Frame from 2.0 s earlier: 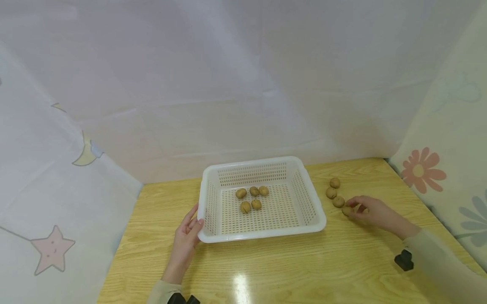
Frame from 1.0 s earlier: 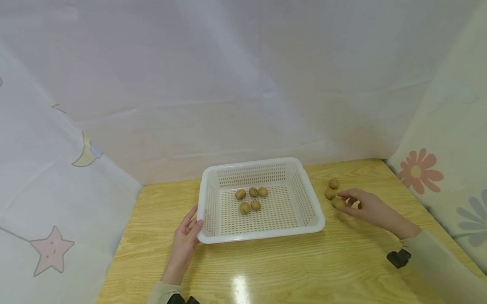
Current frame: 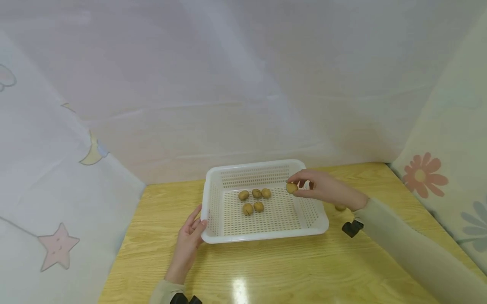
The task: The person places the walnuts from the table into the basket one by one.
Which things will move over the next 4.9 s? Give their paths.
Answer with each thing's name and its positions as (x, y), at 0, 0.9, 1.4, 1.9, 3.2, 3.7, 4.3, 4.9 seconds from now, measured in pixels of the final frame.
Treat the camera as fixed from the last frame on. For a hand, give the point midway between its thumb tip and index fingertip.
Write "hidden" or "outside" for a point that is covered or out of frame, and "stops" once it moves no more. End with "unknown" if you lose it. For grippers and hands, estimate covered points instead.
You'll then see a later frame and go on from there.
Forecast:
brown walnut: (291, 187) (238, 197) (231, 209) stops
right hand: (296, 189) (241, 199) (233, 212) (234, 208) (293, 187) (326, 189) (348, 201) (344, 205)

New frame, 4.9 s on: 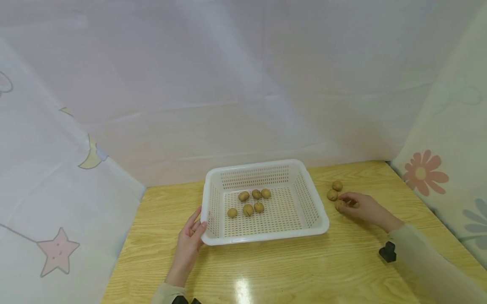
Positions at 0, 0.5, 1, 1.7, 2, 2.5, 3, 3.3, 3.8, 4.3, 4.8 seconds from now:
brown walnut: (340, 205) (340, 205) (336, 199) (310, 183) (290, 175) (270, 174) (273, 187) (272, 190) stops
right hand: (345, 205) (345, 205) (342, 199) (315, 184) (294, 176) (274, 175) (276, 188) (275, 191) (276, 185) (293, 171) (325, 173)

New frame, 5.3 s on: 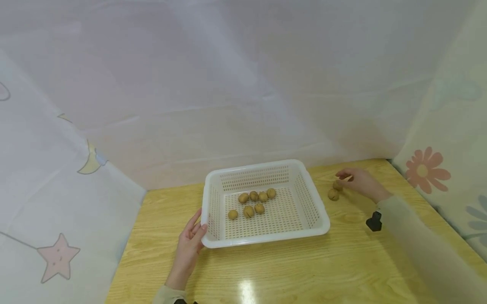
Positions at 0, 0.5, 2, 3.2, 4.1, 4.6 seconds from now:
brown walnut: (337, 185) (338, 184) (322, 176) (251, 198) (250, 203) (251, 203)
right hand: (342, 179) (341, 182) (326, 176) (255, 200) (254, 205) (257, 195)

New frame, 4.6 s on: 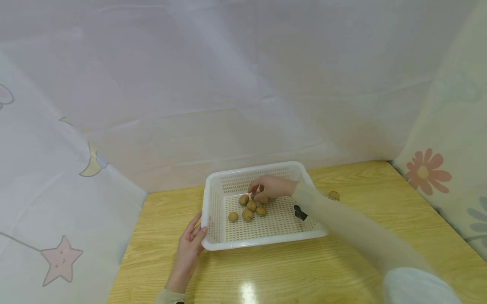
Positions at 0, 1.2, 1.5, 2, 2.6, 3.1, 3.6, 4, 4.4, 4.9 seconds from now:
brown walnut: (334, 196) (334, 196) (334, 196) (332, 196) (332, 196) (329, 190) (313, 183) (291, 179) (276, 180) (267, 184)
right hand: (257, 197) (324, 188) (335, 191) (336, 196) (336, 196) (333, 191) (317, 184) (295, 180) (280, 181) (270, 186)

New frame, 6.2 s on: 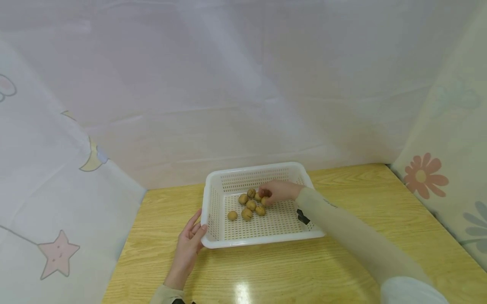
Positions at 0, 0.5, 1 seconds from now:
right hand: (269, 203) (271, 205) (283, 186)

